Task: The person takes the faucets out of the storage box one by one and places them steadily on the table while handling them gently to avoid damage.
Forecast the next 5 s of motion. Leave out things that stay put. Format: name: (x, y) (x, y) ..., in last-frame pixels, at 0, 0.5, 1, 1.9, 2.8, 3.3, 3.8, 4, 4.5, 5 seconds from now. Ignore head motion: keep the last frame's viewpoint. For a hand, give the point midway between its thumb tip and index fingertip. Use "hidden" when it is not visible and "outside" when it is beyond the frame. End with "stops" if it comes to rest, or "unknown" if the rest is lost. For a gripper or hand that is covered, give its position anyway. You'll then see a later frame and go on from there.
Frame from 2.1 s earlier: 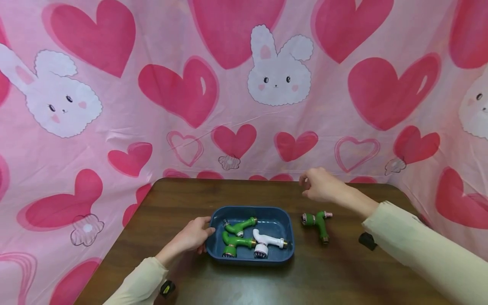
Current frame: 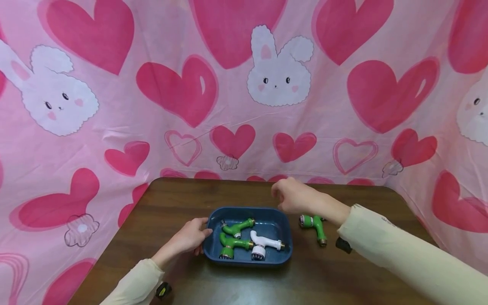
right hand: (275, 207) (273, 206) (271, 207) (268, 213) (260, 222) (259, 227) (258, 236) (258, 239) (258, 243) (262, 244)

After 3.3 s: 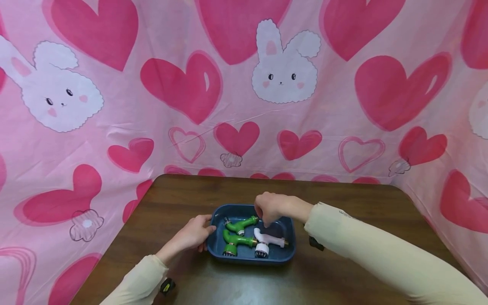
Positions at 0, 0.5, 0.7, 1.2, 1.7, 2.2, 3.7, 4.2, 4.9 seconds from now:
right hand: (263, 226) (262, 234) (262, 238) (262, 241) (266, 242) (267, 243) (268, 241) (271, 240) (270, 237)

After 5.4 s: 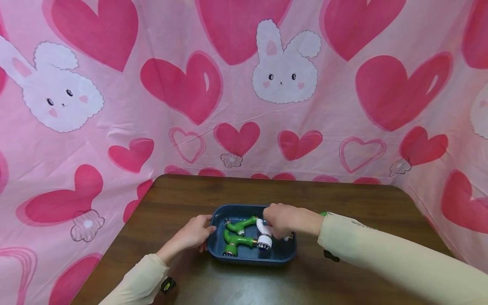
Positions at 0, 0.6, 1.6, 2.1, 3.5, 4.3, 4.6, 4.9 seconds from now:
white faucet: (271, 231) (273, 229) (279, 223) (287, 223) (301, 225) (312, 226) (315, 227) (318, 228)
right hand: (272, 235) (277, 232) (289, 229) (295, 230) (307, 232) (318, 232) (322, 233) (326, 234)

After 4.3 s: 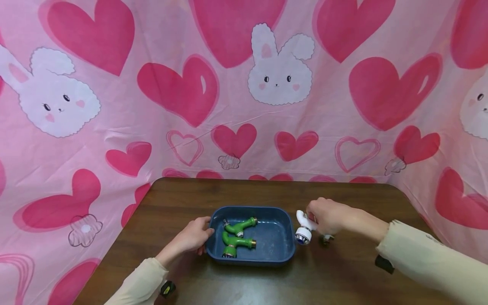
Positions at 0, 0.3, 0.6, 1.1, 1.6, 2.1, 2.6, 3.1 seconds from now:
white faucet: (310, 225) (312, 226) (316, 227) (324, 229) (326, 230) (329, 230) (333, 230) (337, 230)
right hand: (315, 231) (319, 232) (324, 233) (332, 235) (335, 236) (338, 238) (343, 237) (347, 238)

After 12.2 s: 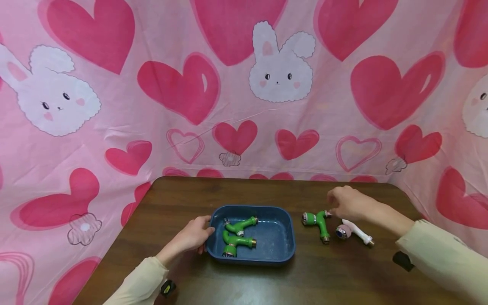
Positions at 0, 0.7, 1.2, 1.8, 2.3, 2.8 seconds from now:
right hand: (331, 211) (324, 211) (321, 210) (312, 209) (304, 208) (295, 208)

